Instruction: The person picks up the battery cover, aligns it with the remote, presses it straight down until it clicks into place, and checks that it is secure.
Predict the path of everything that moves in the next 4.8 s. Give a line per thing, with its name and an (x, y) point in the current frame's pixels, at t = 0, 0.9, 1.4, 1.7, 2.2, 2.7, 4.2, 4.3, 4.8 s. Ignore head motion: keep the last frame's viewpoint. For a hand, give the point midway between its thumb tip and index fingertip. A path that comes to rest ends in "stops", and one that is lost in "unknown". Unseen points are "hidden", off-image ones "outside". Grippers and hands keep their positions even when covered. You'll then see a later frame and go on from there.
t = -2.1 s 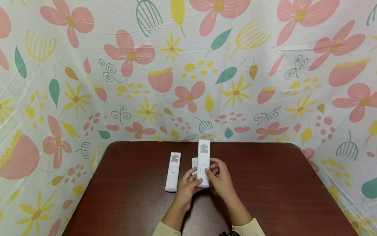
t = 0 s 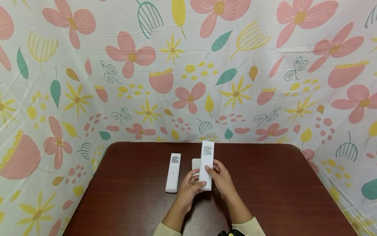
white remote with QR label: (207, 165) (207, 166) (206, 166) (206, 166) (205, 166) (206, 166) (214, 166) stops
white battery cover: (206, 178) (205, 179) (205, 179) (205, 179) (205, 179) (205, 179) (215, 179) stops
left hand: (209, 176) (209, 176) (209, 176) (209, 176) (209, 176) (208, 175) (215, 179) (215, 180) (217, 182)
right hand: (213, 163) (213, 163) (212, 164) (212, 164) (213, 163) (214, 163) (223, 163) stops

